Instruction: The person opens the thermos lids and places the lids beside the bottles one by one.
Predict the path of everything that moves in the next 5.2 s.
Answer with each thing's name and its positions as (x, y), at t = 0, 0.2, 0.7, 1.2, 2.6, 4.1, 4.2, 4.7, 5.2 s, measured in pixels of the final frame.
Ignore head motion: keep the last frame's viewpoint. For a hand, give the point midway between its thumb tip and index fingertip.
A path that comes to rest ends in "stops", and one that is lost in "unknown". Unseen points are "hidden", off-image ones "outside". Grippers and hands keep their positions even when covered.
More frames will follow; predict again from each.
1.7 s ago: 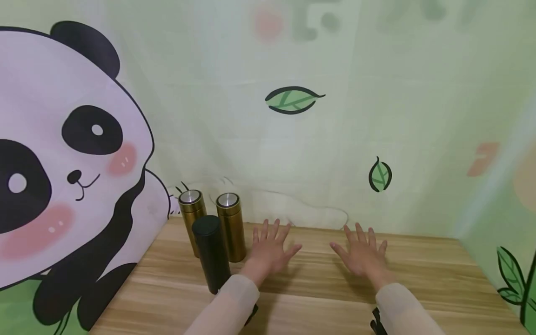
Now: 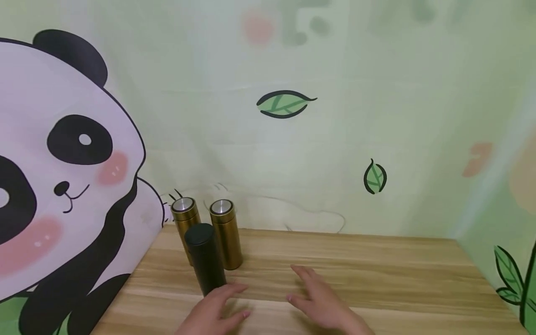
black thermos: (207, 262) (207, 262) (207, 262) (207, 262) (207, 263) (221, 263) (222, 263) (234, 262) (248, 261)
left hand: (249, 289) (240, 290) (215, 291) (203, 271) (214, 257) (227, 254) (228, 254) (240, 253) (253, 254)
right hand: (284, 270) (278, 271) (255, 270) (237, 272) (219, 265) (228, 264) (230, 263) (240, 261) (252, 259)

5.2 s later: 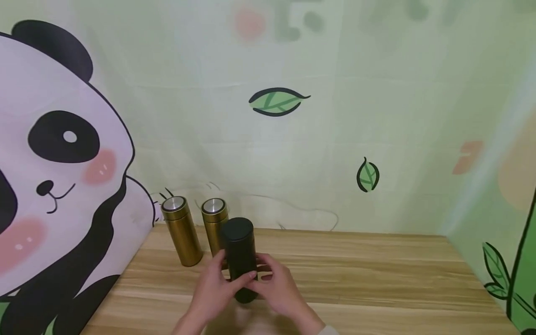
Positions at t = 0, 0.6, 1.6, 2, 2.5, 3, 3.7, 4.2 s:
black thermos: (241, 261) (255, 260) (273, 261) (279, 260) (287, 261) (294, 259) (306, 260) (308, 261)
left hand: (246, 253) (259, 253) (275, 255) (280, 253) (287, 253) (293, 251) (303, 248) (304, 246)
right hand: (245, 259) (257, 259) (274, 259) (280, 259) (287, 259) (293, 258) (302, 255) (305, 255)

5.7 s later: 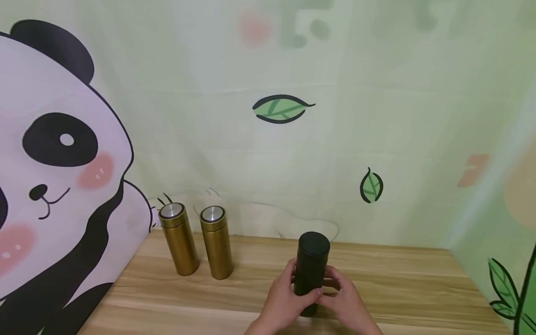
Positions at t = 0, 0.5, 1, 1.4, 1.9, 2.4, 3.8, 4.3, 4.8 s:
right hand: (306, 268) (306, 269) (306, 270) (309, 270) (315, 259) (306, 242) (293, 242) (294, 241) (291, 235)

